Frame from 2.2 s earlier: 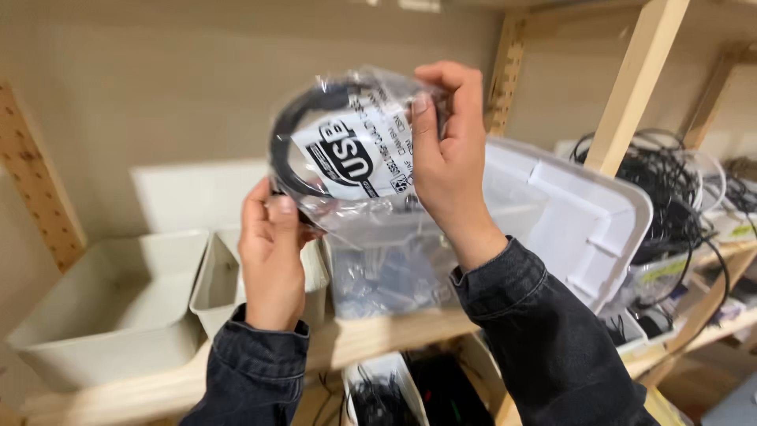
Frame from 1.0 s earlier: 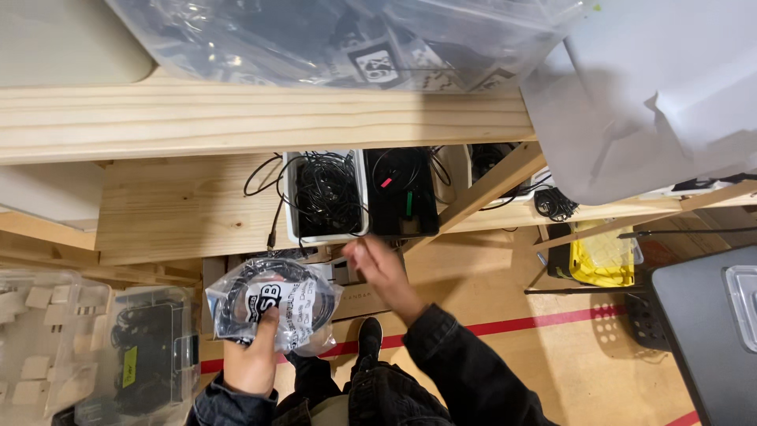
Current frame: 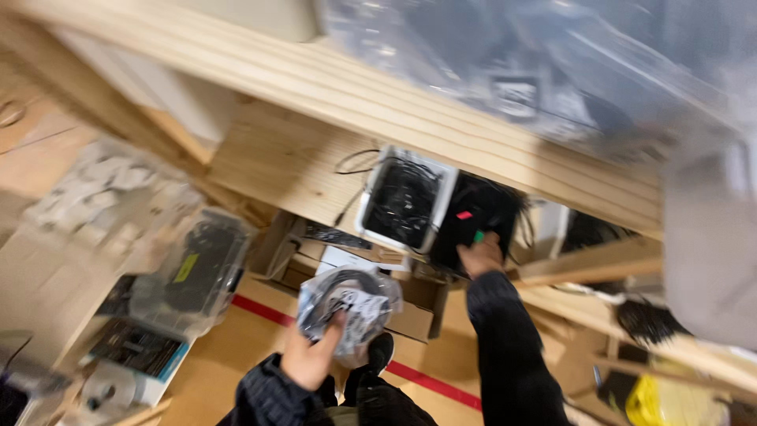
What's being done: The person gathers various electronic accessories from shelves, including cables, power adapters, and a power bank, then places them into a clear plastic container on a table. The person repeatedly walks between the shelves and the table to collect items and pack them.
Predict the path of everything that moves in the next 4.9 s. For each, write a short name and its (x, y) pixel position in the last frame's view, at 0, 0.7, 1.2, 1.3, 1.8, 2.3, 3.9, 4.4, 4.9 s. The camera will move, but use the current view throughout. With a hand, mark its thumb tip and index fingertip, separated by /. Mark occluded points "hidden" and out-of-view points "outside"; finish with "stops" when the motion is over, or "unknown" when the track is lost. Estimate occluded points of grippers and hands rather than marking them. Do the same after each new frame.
bagged black USB cable: (349, 308) (192, 345) outside outside (10, 399) (35, 379) outside outside outside
small black device with green tape: (478, 238) (109, 402) outside outside outside outside outside outside outside
white power adapter: hidden hidden hidden hidden hidden (150, 237) outside outside outside
left hand: (342, 315)/(340, 296) (189, 354)/(196, 329) outside/(41, 418) outside/(27, 421) outside/(7, 394) (23, 383)/(32, 377) outside unknown
right hand: (459, 245)/(483, 241) (200, 373)/(183, 350) (59, 415)/(51, 394) (66, 382)/(57, 366) (127, 249)/(128, 231) (156, 245)/(144, 232) outside outside outside

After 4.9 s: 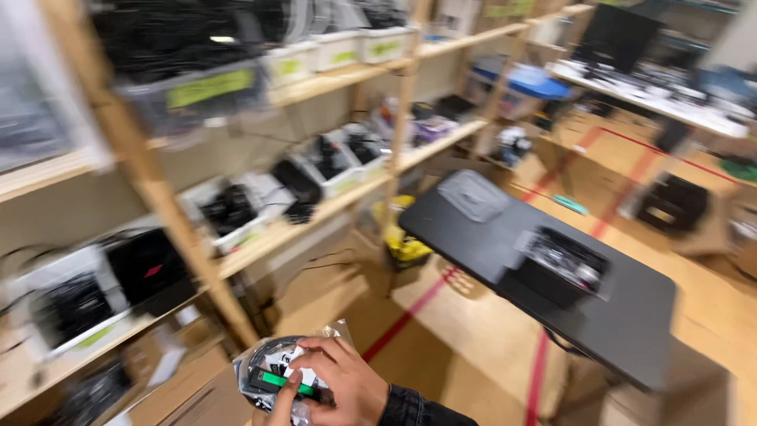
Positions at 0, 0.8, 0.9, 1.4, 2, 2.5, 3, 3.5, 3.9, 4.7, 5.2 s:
bagged black USB cable: (287, 376) (510, 276) (507, 261) (533, 238) (563, 233) (576, 240) (564, 252) (564, 257) (567, 253) (566, 261) (559, 270)
small black device with green tape: (285, 383) (504, 279) (504, 272) (526, 244) (549, 241) (570, 252) (589, 262) (579, 279) hidden hidden hidden
white power adapter: (303, 364) (527, 289) (524, 275) (575, 265) (582, 286) (596, 272) stops
left hand: (298, 374)/(291, 366) (516, 284)/(508, 305) (513, 268)/(505, 288) (530, 239)/(523, 245) (550, 235)/(542, 242) (572, 244)/(552, 249) (557, 251)/(537, 261) (557, 256)/(541, 261) (568, 240)/(557, 250) (530, 283)/(544, 264) (524, 289)/(539, 270)
right hand: (307, 405)/(293, 366) (520, 290)/(531, 280) (517, 274)/(529, 265) (575, 263)/(584, 260) (568, 300)/(572, 294) (581, 254)/(585, 253) (589, 271)/(596, 271) (586, 275)/(584, 286) (567, 276)/(571, 279) (565, 274)/(579, 260) (553, 285)/(563, 272)

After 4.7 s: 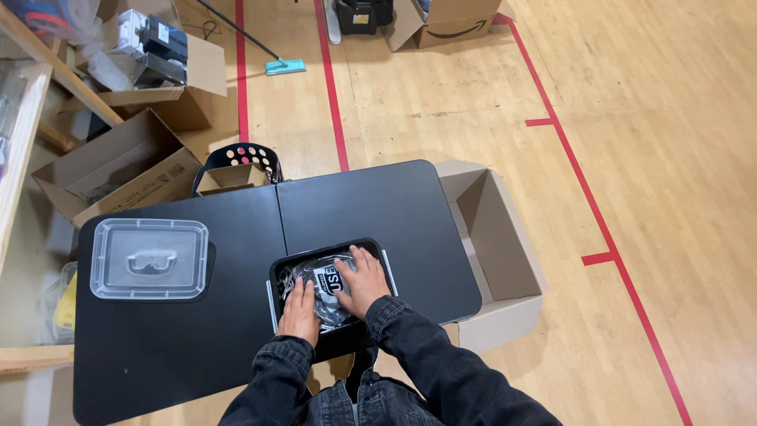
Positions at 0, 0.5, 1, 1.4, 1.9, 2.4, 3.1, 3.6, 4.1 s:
bagged black USB cable: (328, 288) (329, 291) (314, 296) (312, 304) (312, 304) hidden hidden hidden hidden
left hand: (315, 322)/(309, 282) (316, 320)/(311, 281) (303, 309)/(303, 286) (185, 347)/(196, 347) outside outside outside outside unknown
right hand: (337, 294)/(336, 261) (337, 310)/(333, 278) (319, 301)/(320, 273) (247, 307)/(241, 295) outside outside outside outside outside

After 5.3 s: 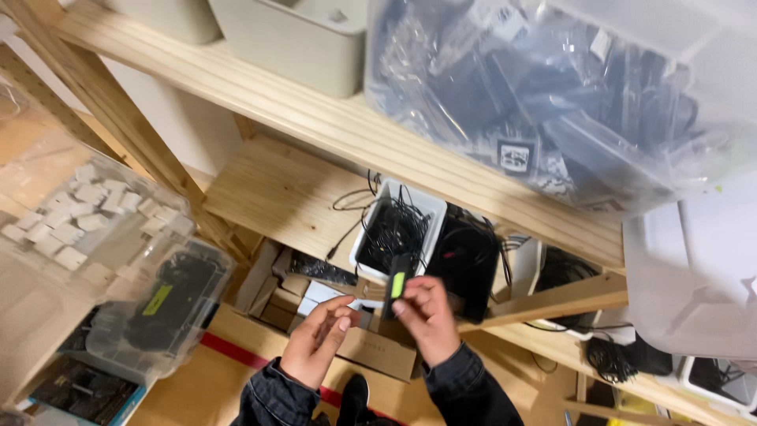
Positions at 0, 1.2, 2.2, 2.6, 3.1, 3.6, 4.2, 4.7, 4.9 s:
small black device with yellow label: (397, 285) (182, 265) (244, 239) (225, 251) (182, 275) (233, 417) outside outside outside
left hand: (345, 321)/(352, 299) (225, 273)/(253, 250) (271, 253)/(297, 232) (253, 260)/(285, 240) (229, 275)/(264, 276) (294, 368)/(326, 354) outside outside outside
right hand: (396, 305)/(409, 288) outside outside outside unknown

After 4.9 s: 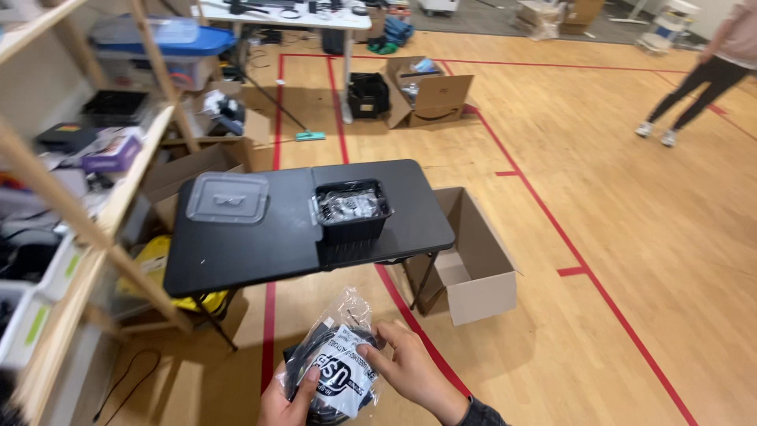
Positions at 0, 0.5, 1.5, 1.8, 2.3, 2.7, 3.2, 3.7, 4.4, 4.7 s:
small black device with yellow label: (293, 364) (308, 244) (333, 214) (332, 211) (329, 205) stops
bagged black USB cable: (336, 364) (357, 247) (361, 214) (354, 215) (354, 211) (363, 214) (360, 205) stops
clear plastic lid with handle: (227, 198) (227, 198) (227, 198) (227, 198) (227, 198) (227, 198) (237, 204) (244, 168) (337, 130) (360, 181)
left hand: (315, 369)/(312, 352) (301, 246)/(322, 248) (332, 231)/(325, 222) (330, 226)/(325, 218) (323, 227)/(319, 217) (274, 235)/(268, 230) (277, 234)/(271, 233) (263, 192)/(257, 189) (315, 158)/(310, 163) (323, 210)/(319, 199)
right hand: (358, 347)/(370, 350) (386, 233)/(383, 230) (376, 208)/(381, 204) (371, 212)/(376, 198) (345, 223)/(350, 201) (347, 230)/(355, 207) (345, 218)/(354, 203) (340, 212)/(349, 199) (392, 179)/(388, 184) (394, 191)/(399, 185)

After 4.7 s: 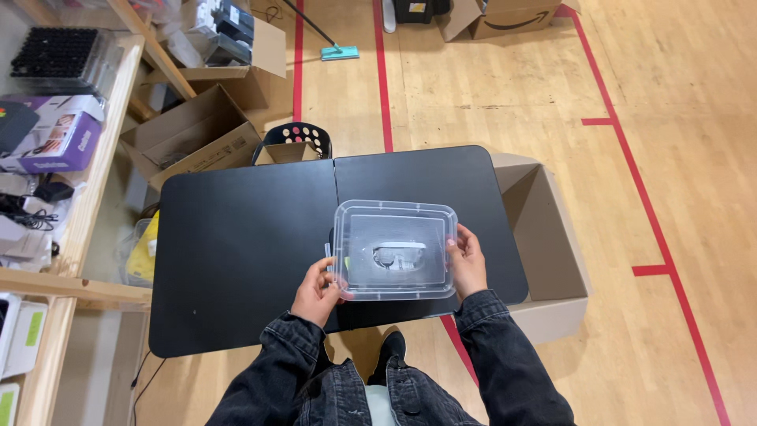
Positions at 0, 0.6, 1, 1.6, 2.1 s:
left hand: (338, 287)/(334, 261) (333, 278)/(319, 260) (332, 249)/(329, 230) (334, 252)/(312, 238) (338, 248)/(332, 264)
right hand: (446, 241)/(455, 226) (428, 241)/(432, 223) (430, 241)/(432, 225) (432, 238)/(438, 241) (431, 238)/(438, 244)

